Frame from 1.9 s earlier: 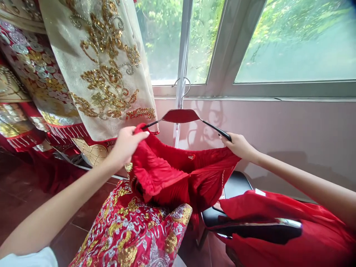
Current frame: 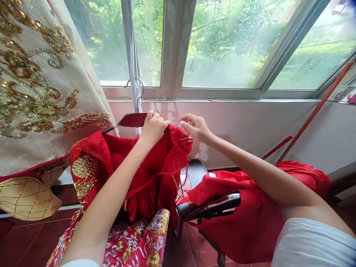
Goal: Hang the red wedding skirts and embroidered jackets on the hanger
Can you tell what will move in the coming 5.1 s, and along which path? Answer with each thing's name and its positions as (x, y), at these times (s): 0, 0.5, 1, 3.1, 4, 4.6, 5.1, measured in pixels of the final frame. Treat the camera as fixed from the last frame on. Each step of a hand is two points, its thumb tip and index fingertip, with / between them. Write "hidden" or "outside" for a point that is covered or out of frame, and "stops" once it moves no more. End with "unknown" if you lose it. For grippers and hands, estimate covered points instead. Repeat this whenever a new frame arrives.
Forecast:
red pleated wedding skirt with gold embroidery: (142, 177) (143, 175) (144, 178) (144, 176) (144, 173) (134, 177) (143, 172)

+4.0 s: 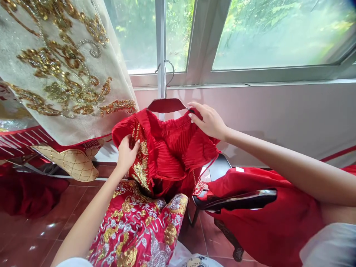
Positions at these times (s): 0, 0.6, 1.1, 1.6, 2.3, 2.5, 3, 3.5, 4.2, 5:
red pleated wedding skirt with gold embroidery: (166, 156) (157, 158) (165, 155) (165, 153) (166, 160) (166, 160) (167, 163) (165, 156) (166, 162) (169, 152)
left hand: (137, 139)/(134, 137) (117, 112)/(112, 116) (135, 159)/(129, 164) (152, 129)/(149, 137) (163, 144)/(159, 144) (163, 146)/(160, 146) (160, 150)/(158, 149) (171, 162)/(173, 175) (174, 121)/(175, 120) (173, 158)/(171, 150)
right hand: (193, 114)/(187, 106) (192, 114)/(183, 108) (202, 142)/(218, 144) (180, 136)/(179, 143) (174, 148)/(173, 151) (174, 150)/(173, 154) (172, 163)/(178, 165) (173, 160)/(181, 167) (175, 162)/(182, 170) (175, 152)/(183, 159)

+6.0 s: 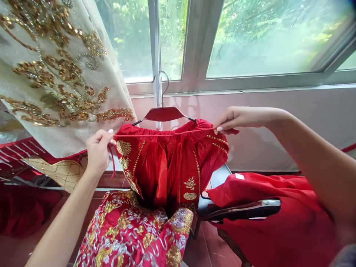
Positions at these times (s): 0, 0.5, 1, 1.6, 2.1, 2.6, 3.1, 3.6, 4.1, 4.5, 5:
left hand: (114, 132)/(112, 141) (164, 148)/(158, 138) (158, 145)/(158, 148) (165, 150)/(165, 152) (168, 146)/(165, 144) (150, 141)/(148, 142) (164, 126)/(165, 129) (174, 137)/(175, 141) (172, 140)/(174, 140) (165, 139)/(165, 141) (159, 142)/(161, 141)
right hand: (221, 132)/(223, 137) (188, 134)/(198, 141) (187, 142)/(192, 148) (169, 154)/(175, 162) (175, 147)/(174, 154) (186, 127)/(188, 134) (177, 135)/(170, 135) (179, 134)/(172, 138) (182, 137)/(182, 143) (184, 138)/(181, 138) (183, 136)/(185, 138)

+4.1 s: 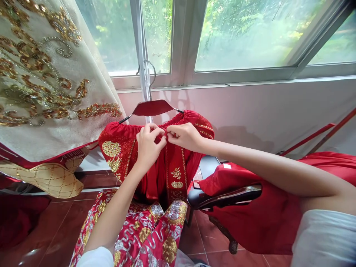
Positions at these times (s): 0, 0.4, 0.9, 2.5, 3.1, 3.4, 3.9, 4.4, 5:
red pleated wedding skirt with gold embroidery: (160, 162) (157, 161) (154, 160) (158, 159) (158, 156) (157, 155) (157, 157) stops
left hand: (161, 136)/(163, 135) (153, 135)/(154, 137) (148, 138)/(150, 137) (152, 152)/(148, 148) (155, 171)/(155, 167) (156, 172)/(154, 167) (164, 169)/(165, 168) (171, 175)/(171, 175) (165, 174)/(168, 176)
right hand: (172, 132)/(172, 138) (173, 133)/(170, 133) (172, 131)/(174, 132) (174, 146)/(174, 147) (171, 170)/(172, 172) (169, 168)/(166, 162) (170, 169)/(166, 167) (170, 176)/(173, 179) (168, 161)/(168, 163)

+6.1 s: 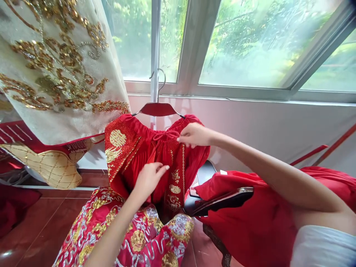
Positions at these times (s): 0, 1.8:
left hand: (164, 167)/(164, 167) (137, 124)/(134, 124)
right hand: (176, 141)/(179, 145) (178, 123)/(181, 125)

